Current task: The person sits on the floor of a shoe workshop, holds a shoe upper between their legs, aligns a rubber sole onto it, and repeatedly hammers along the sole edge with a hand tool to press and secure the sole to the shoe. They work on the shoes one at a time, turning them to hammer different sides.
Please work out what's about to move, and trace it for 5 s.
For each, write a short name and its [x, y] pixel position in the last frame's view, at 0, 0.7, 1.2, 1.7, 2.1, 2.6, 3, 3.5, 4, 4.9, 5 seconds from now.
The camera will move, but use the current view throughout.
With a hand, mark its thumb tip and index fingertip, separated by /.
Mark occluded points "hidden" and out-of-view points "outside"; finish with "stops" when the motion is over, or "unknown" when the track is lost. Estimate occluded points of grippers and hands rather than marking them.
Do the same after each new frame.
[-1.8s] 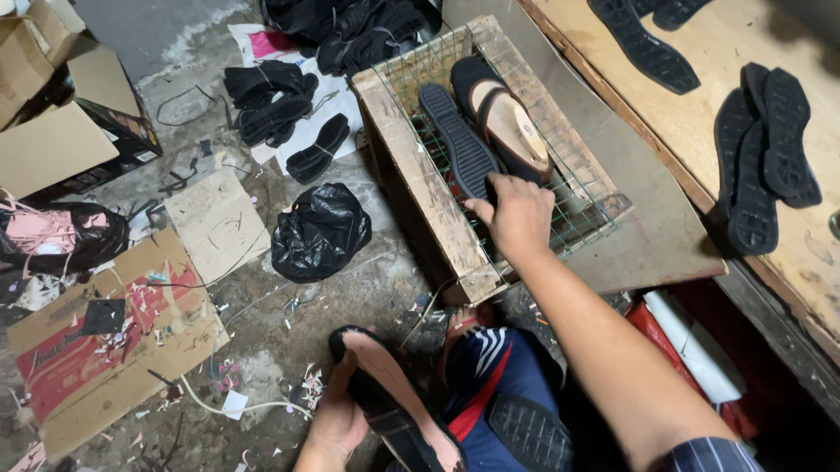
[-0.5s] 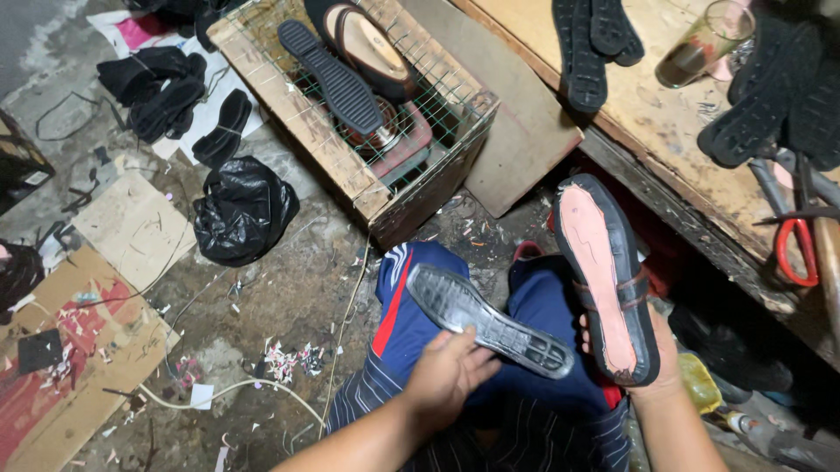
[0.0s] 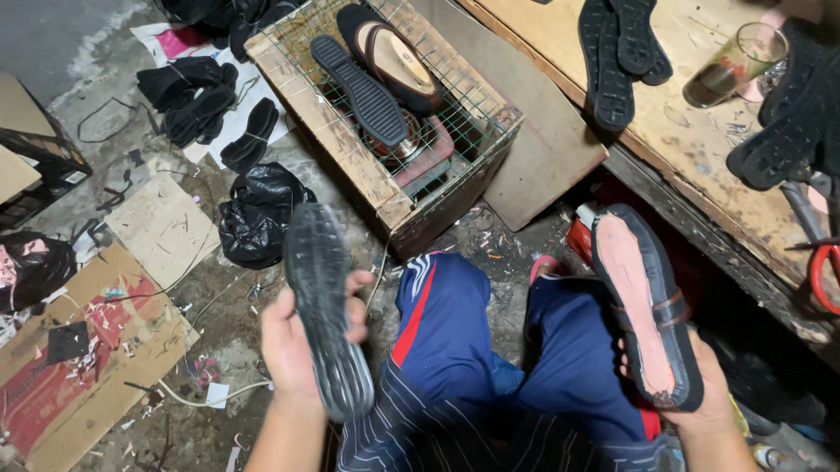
black shoe upper with brown strap and pink underside: [646, 308] [647, 330] [651, 334] [655, 337] [657, 338] [655, 333] [655, 333] [655, 333] [654, 332] [496, 366] [492, 368]
black ribbed rubber sole: [325, 309] hidden hidden hidden hidden [311, 153] hidden hidden hidden [248, 271] [272, 263]
left hand: [283, 284]/[337, 253] [405, 165]/[381, 121] [423, 128]/[401, 108] [424, 121]/[407, 104] [414, 111]/[400, 99] [320, 114]/[338, 101] [338, 110]/[364, 104] [346, 104]/[371, 98] [348, 113]/[370, 107] [204, 271]/[214, 223] [231, 274]/[239, 223]
right hand: [692, 318]/[631, 301] [690, 338]/[648, 331] [690, 342]/[655, 339] [690, 345]/[656, 340] [689, 347]/[657, 341] [685, 348]/[655, 341] [680, 348]/[651, 339] [679, 346]/[651, 337] [680, 357]/[653, 346] [531, 346]/[511, 333] [526, 339]/[514, 321]

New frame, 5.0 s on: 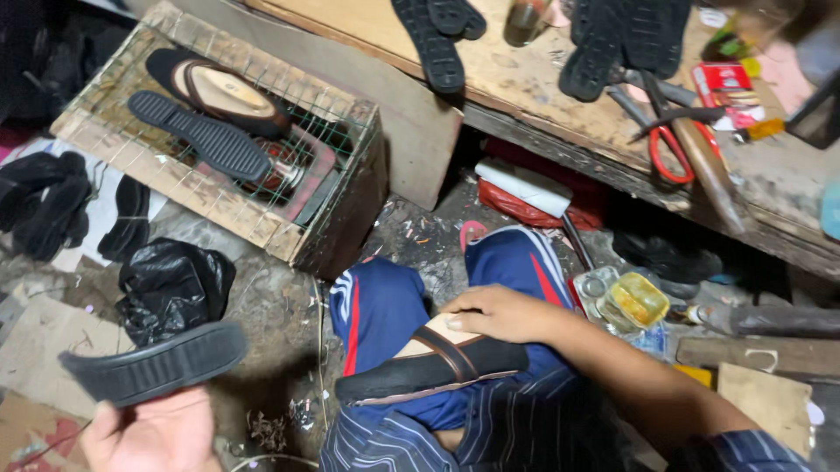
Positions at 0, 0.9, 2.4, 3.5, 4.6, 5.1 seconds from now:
black shoe upper with brown strap and pink underside: [433, 364] [437, 350] [316, 282] [310, 290] [421, 278] [428, 287]
black ribbed rubber sole: [155, 364] [564, 278] [368, 321] [364, 331] [423, 316] [433, 317]
left hand: [96, 405]/[89, 342] [372, 364]/[344, 318] [336, 330]/[306, 259] [322, 324]/[306, 271] [308, 324]/[318, 295] [348, 329]/[341, 297]
right hand: [453, 322]/[438, 309] [585, 285]/[572, 241] [405, 308]/[391, 294] [401, 316]/[385, 304] [538, 338]/[524, 323] [532, 327]/[522, 314]

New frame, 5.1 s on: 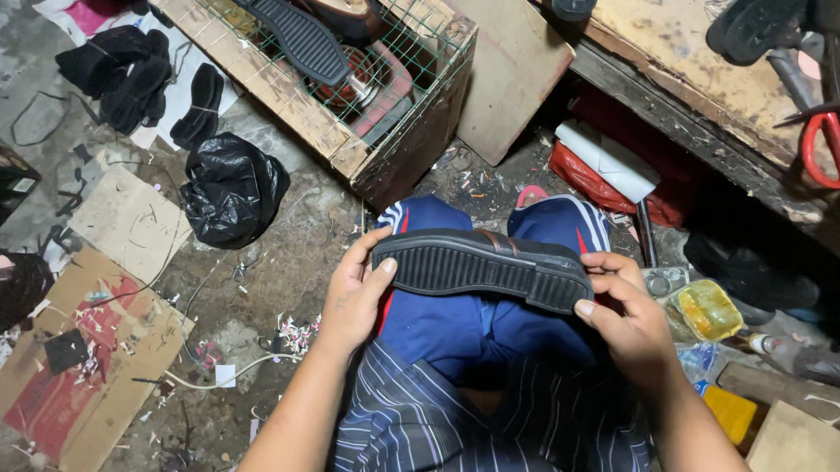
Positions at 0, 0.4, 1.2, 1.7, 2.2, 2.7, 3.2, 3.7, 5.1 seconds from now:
black shoe upper with brown strap and pink underside: [483, 243] [487, 242] [512, 259] [510, 262] [479, 251] [476, 249] [481, 253] [462, 269] [460, 275]
black ribbed rubber sole: [480, 274] [487, 272] [504, 291] [507, 330] [479, 323] [479, 319] [479, 322] [470, 336] [471, 296]
left hand: [393, 265]/[391, 232] [436, 272]/[410, 230] [479, 302]/[487, 241] [485, 215]/[524, 210] [470, 207]/[493, 215] [468, 213]/[488, 220] [466, 257]/[488, 227] [476, 319]/[477, 248] [446, 315]/[437, 266]
right hand: [584, 310]/[575, 295] [581, 302]/[572, 290] [562, 322]/[566, 307] [550, 312]/[558, 287] [509, 302]/[512, 258] [514, 294]/[520, 260] [503, 300]/[513, 266] [487, 319]/[499, 283] [457, 310]/[458, 279]

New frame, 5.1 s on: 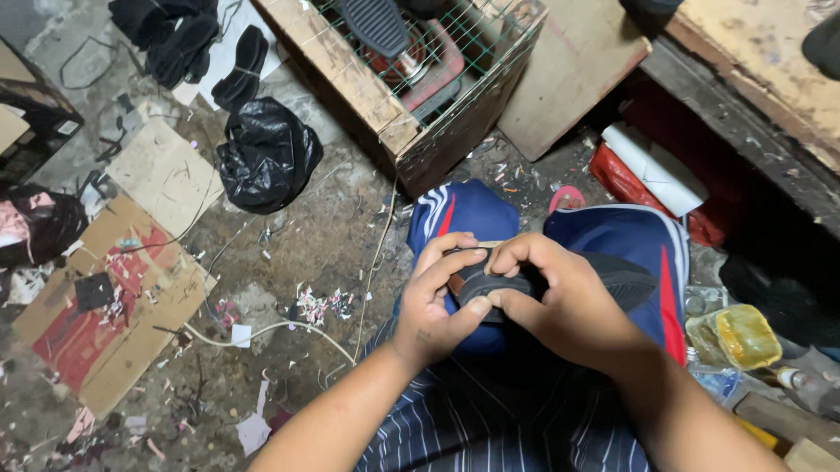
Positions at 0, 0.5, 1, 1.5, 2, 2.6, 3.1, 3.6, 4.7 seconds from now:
black shoe upper with brown strap and pink underside: [505, 266] [516, 276] [517, 257] [506, 257] [500, 260] [527, 257] [538, 259] stops
black ribbed rubber sole: [514, 288] [516, 289] [507, 287] [515, 290] [515, 290] [524, 291] [526, 290] [539, 298] [536, 294]
left hand: [484, 304]/[481, 254] [484, 295]/[483, 256] [480, 298]/[483, 254] [480, 292]/[483, 258] [476, 289]/[471, 259] [474, 272]/[468, 247] [483, 269]/[491, 248] [533, 286]/[530, 263] [528, 288]/[520, 271]
right hand: [498, 301]/[503, 270] [495, 293]/[513, 274] [496, 312]/[508, 274] [494, 302]/[510, 284] [487, 304]/[519, 260] [536, 306]/[553, 270] [542, 293]/[561, 288] [540, 287]/[558, 285] [548, 293]/[566, 278]

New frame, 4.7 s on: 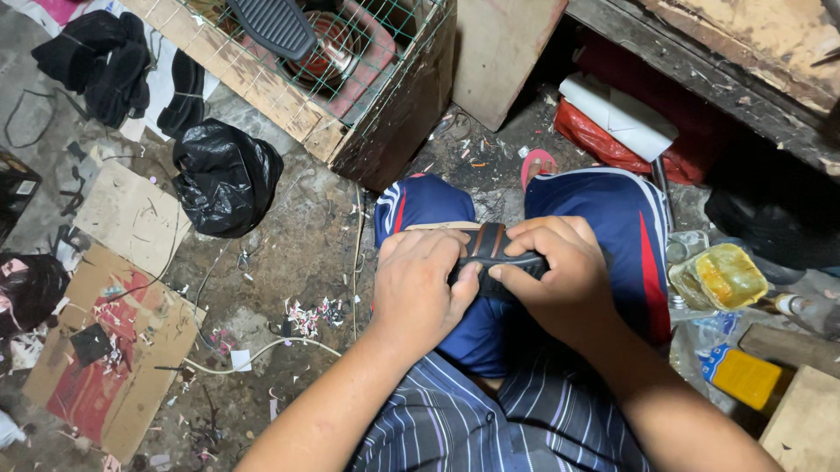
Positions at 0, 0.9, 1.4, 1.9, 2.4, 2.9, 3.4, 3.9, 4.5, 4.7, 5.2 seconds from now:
black shoe upper with brown strap and pink underside: [486, 243] [448, 243] [451, 245] [452, 247] [512, 233] [513, 233] [515, 237] [521, 237] [530, 247] [533, 249] [493, 233]
black ribbed rubber sole: [486, 277] [469, 278] [463, 275] [459, 279] [511, 268] [517, 271] [519, 276] [523, 274] [532, 274] [534, 275] [487, 264]
left hand: [475, 273]/[463, 257] [438, 286]/[432, 236] [440, 281]/[431, 237] [450, 282]/[434, 236] [451, 258]/[451, 223] [510, 271]/[498, 210] [512, 263]/[498, 218] [513, 267]/[499, 224] [545, 292]/[539, 234] [554, 294]/[546, 235] [396, 216]/[402, 191]
right hand: [501, 272]/[516, 254] [456, 288]/[462, 266] [462, 287]/[471, 248] [467, 283]/[464, 253] [556, 266]/[568, 220] [537, 262]/[547, 245] [531, 259]/[547, 246] [550, 262]/[565, 243] [572, 278]/[590, 254] [566, 278]/[588, 253] [549, 295]/[557, 234]

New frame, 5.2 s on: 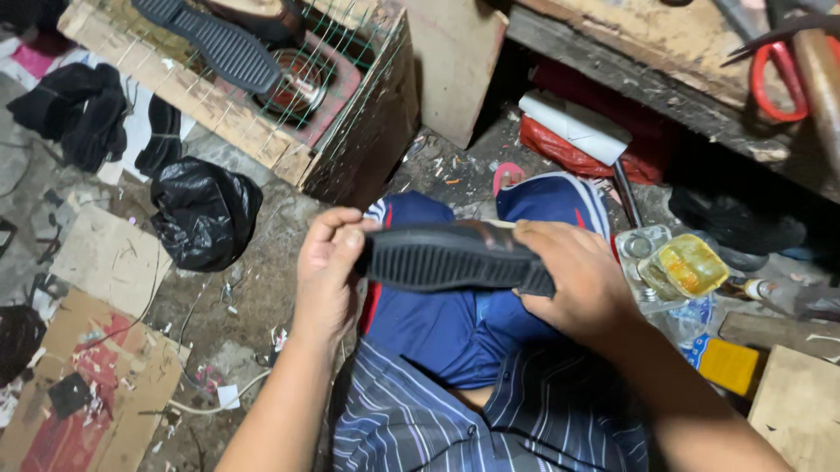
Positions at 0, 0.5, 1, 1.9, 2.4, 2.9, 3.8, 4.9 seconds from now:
black shoe upper with brown strap and pink underside: [457, 237] [465, 248] [470, 257] [482, 258] [484, 262] [489, 264] [454, 255] [442, 262]
black ribbed rubber sole: [454, 267] [464, 275] [466, 286] [477, 284] [471, 286] [483, 289] [457, 281] [447, 290]
left hand: [363, 227]/[368, 204] [459, 276]/[453, 251] [464, 279]/[466, 257] [466, 277]/[476, 256] [487, 284]/[474, 269] [486, 288]/[472, 274] [437, 289]/[427, 250] [440, 285]/[426, 262]
right hand: [517, 294]/[517, 234] [480, 278]/[490, 253] [483, 273]/[489, 266] [498, 293]/[506, 264] [493, 297]/[520, 255] [507, 302]/[530, 275] [481, 289]/[485, 252] [458, 284]/[456, 257]

